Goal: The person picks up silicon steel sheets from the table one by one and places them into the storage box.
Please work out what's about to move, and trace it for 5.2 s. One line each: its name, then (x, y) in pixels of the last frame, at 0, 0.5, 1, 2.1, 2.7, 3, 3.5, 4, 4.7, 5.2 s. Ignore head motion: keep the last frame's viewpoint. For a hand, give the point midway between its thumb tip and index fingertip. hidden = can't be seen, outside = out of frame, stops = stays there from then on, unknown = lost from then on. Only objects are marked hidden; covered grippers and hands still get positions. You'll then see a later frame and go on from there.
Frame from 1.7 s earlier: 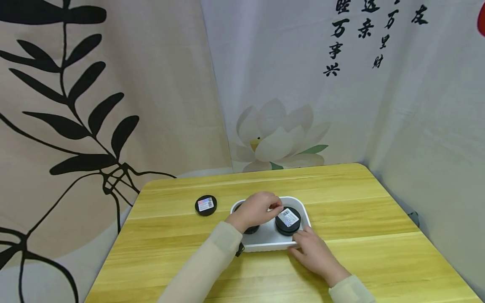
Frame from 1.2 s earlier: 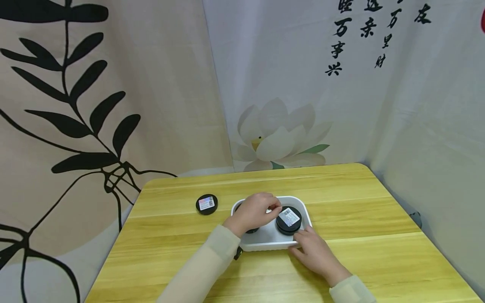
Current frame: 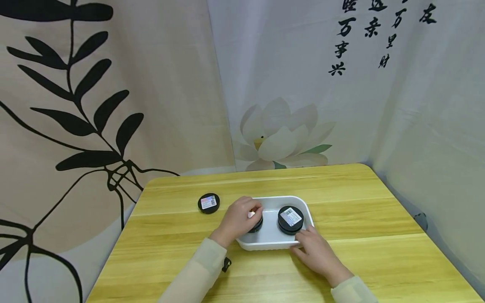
left hand: (257, 210) (247, 209) (237, 209) (227, 208) (222, 208) (219, 207) (215, 206) (212, 206) stops

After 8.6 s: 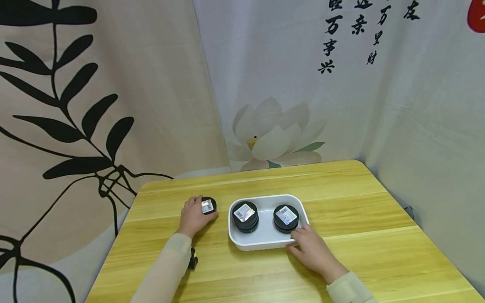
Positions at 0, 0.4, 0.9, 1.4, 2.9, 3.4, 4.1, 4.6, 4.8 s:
black round disc with white label: (207, 205) (207, 205) (208, 206) (208, 207) (210, 206) (213, 205) (220, 203) (229, 202) (230, 202)
left hand: (205, 204) (205, 204) (206, 204) (206, 205) (208, 204) (212, 203) (219, 201) (227, 200) (229, 200)

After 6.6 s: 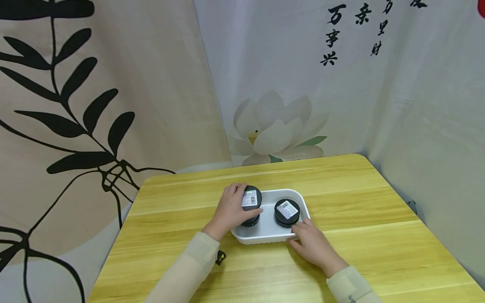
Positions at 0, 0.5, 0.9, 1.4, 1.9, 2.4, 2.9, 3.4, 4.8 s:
black round disc with white label: (251, 198) (255, 198) (261, 199) (268, 202) (273, 202) (277, 203) (280, 205) (283, 206) (288, 209)
left hand: (250, 196) (255, 196) (261, 197) (268, 200) (273, 200) (276, 200) (279, 203) (283, 206) (287, 209)

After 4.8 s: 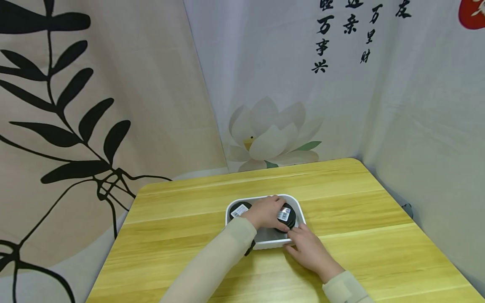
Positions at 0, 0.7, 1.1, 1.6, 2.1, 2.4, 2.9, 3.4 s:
left hand: (283, 214) (284, 216) (285, 215) (284, 214) (281, 212) (276, 209) (264, 224) (245, 229)

